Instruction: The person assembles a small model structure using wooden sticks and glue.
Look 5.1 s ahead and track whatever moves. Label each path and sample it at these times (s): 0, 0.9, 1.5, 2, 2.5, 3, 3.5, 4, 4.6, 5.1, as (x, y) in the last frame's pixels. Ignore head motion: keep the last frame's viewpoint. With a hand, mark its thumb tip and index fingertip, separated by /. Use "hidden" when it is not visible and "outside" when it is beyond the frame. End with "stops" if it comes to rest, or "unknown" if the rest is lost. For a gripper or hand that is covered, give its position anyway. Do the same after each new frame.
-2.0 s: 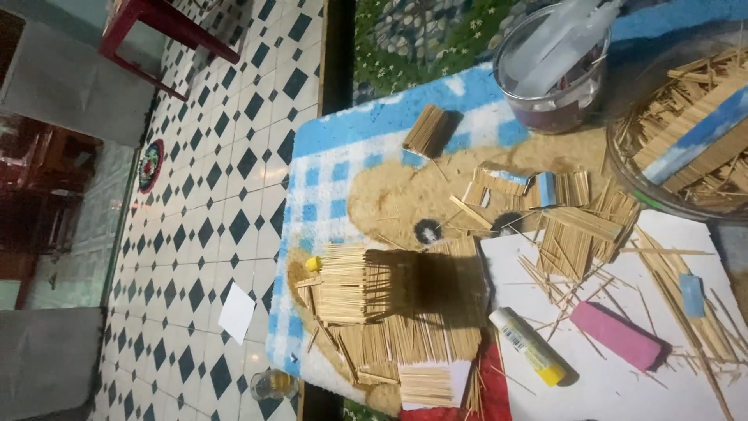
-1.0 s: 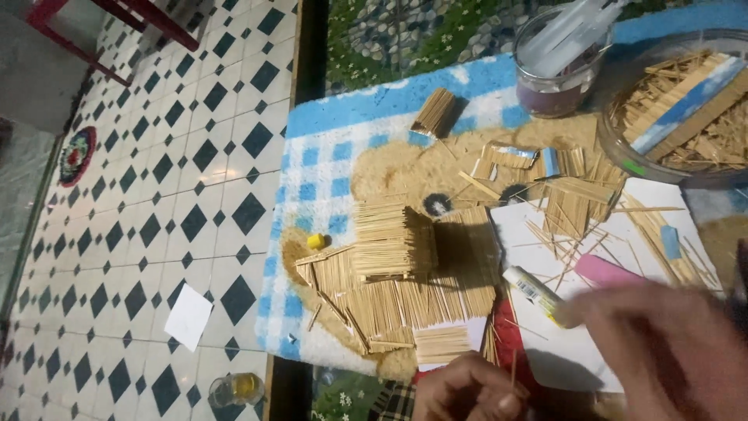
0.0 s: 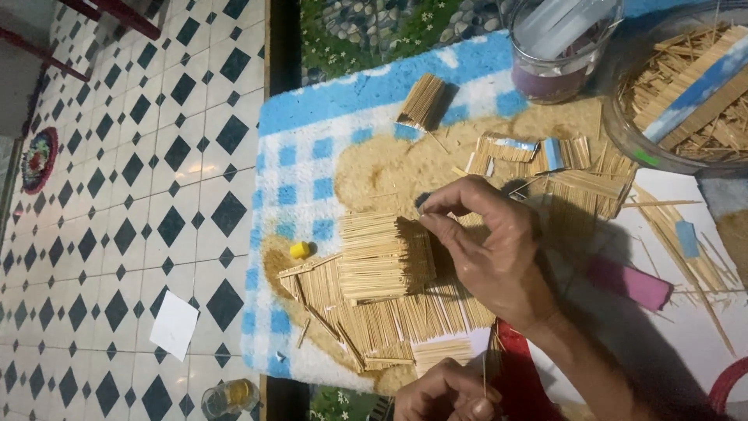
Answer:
thin wooden stick: (484, 374) (478, 375) (477, 377) (478, 377) (471, 383) (486, 384) (472, 383) (461, 368) stops
left hand: (490, 399)/(486, 402) (485, 398)/(482, 400) (484, 399)/(481, 401) (484, 401)/(481, 404) (475, 407)/(479, 412) outside/(503, 420) (483, 411)/(486, 412) (468, 396)/(474, 397) stops
right hand: (426, 225)/(429, 215) (420, 227)/(422, 222) (423, 231)/(421, 224) (418, 242)/(417, 233) (495, 265)/(488, 251) (499, 404)/(495, 399) (457, 260)/(453, 245) (449, 254)/(450, 250) (450, 252)/(450, 252) (457, 251)/(455, 248)

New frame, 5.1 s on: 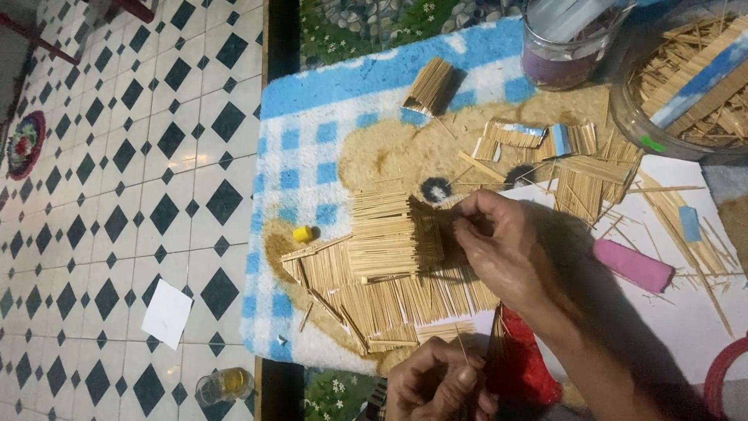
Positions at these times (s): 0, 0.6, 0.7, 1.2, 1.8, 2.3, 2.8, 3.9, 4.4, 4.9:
thin wooden stick: (463, 349) (439, 334) hidden hidden hidden hidden hidden hidden hidden hidden
thin wooden stick: hidden hidden hidden (561, 305) (584, 325) (586, 323) (588, 327) (614, 319) stops
left hand: (470, 369)/(476, 373) (449, 354)/(455, 353) (450, 350)/(457, 347) (423, 304)/(413, 290) (408, 269)/(401, 266) (407, 269)/(401, 260) (404, 277)/(399, 270) (406, 318)/(393, 315) (415, 329)/(405, 324) (413, 329)/(402, 330)
right hand: (459, 231)/(457, 228) (456, 280)/(454, 271) (451, 323)/(449, 306) (551, 331)/(553, 323) (572, 343)/(580, 342) (572, 344)/(577, 339) (573, 344)/(580, 345) (615, 332)/(621, 334) (613, 337)/(620, 340) (613, 341)/(619, 337)

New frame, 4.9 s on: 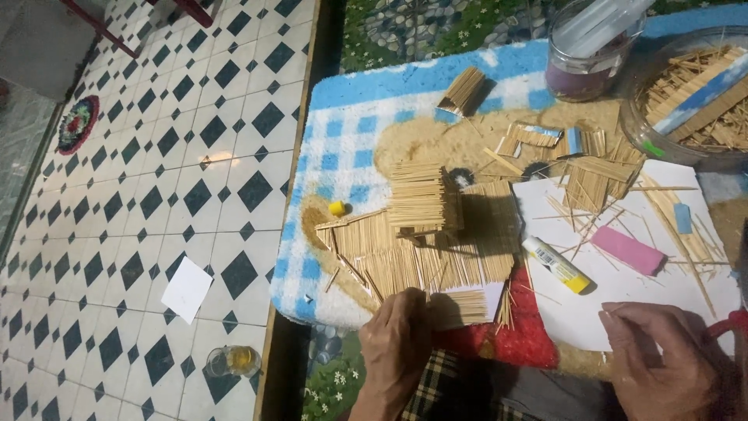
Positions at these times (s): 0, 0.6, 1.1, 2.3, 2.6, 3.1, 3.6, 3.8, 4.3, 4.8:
thin wooden stick: (612, 309) (612, 309) (569, 248) (455, 175) (453, 176) (450, 176) (449, 176) (450, 176) (481, 190) (472, 252)
left hand: (431, 300)/(421, 300) (426, 303)/(418, 301) (424, 307)/(409, 301) (416, 308)/(418, 296) (414, 310)/(415, 295) (414, 307)/(414, 297) (419, 302)/(414, 299) (416, 306)/(414, 298) (409, 304)/(408, 295) (406, 312)/(406, 303)
right hand: (614, 325)/(620, 321) (613, 324)/(618, 325) (581, 266)/(584, 254) (472, 186)/(472, 183) (470, 184)/(469, 181) (469, 188)/(465, 182) (471, 188)/(463, 183) (470, 187)/(462, 184) (501, 197)/(498, 191) (505, 272)/(490, 250)

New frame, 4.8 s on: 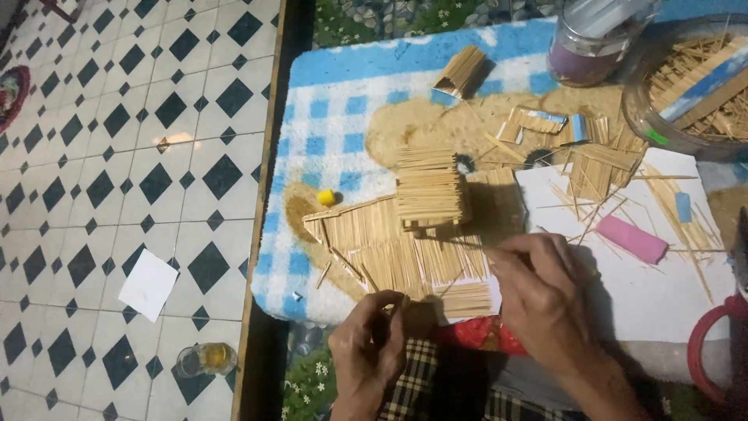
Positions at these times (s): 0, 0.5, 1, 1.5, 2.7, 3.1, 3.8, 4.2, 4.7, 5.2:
thin wooden stick: hidden hidden hidden hidden hidden (478, 351) (493, 343) (475, 343) (481, 346) (489, 344)
thin wooden stick: hidden hidden hidden hidden hidden hidden hidden hidden (589, 227) (573, 241)
left hand: (402, 310)/(402, 300) (399, 316)/(397, 307) (395, 314)/(392, 305) (396, 317)/(393, 306) (412, 328)/(411, 321) (458, 364)/(463, 362) (490, 346)/(491, 343) (469, 343)/(471, 345) (474, 348)/(480, 347) (501, 355)/(506, 354)
right hand: (501, 264)/(488, 242) (498, 269)/(471, 251) (526, 287)/(520, 269) (549, 326)/(540, 294) (479, 308)/(471, 292) (505, 359)/(499, 356) (601, 236)/(597, 236) (570, 191)/(586, 199) (599, 221)/(598, 218) (590, 263)/(567, 250)

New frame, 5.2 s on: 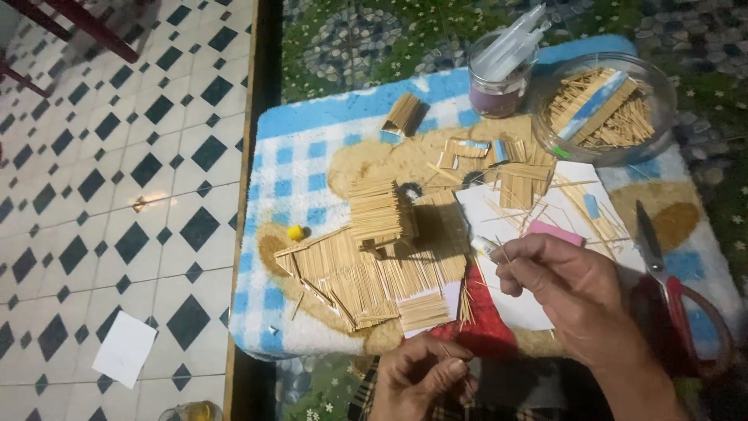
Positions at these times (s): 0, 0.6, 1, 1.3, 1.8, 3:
thin wooden stick: (450, 355) (450, 334) (446, 319) (434, 315) (436, 347) (425, 342)
thin wooden stick: (504, 253) (466, 264) (447, 290) (442, 301) (450, 307) (455, 304)
left hand: (461, 364)/(466, 363) (447, 341)/(452, 332) (443, 334)/(451, 321) (441, 327)/(445, 329) (433, 326)/(451, 331) (422, 326)/(442, 324)
right hand: (519, 271)/(501, 261) (471, 275)/(466, 271) (453, 309)/(451, 311) (445, 321)/(448, 322) (451, 310)/(450, 314) (456, 310)/(452, 320)

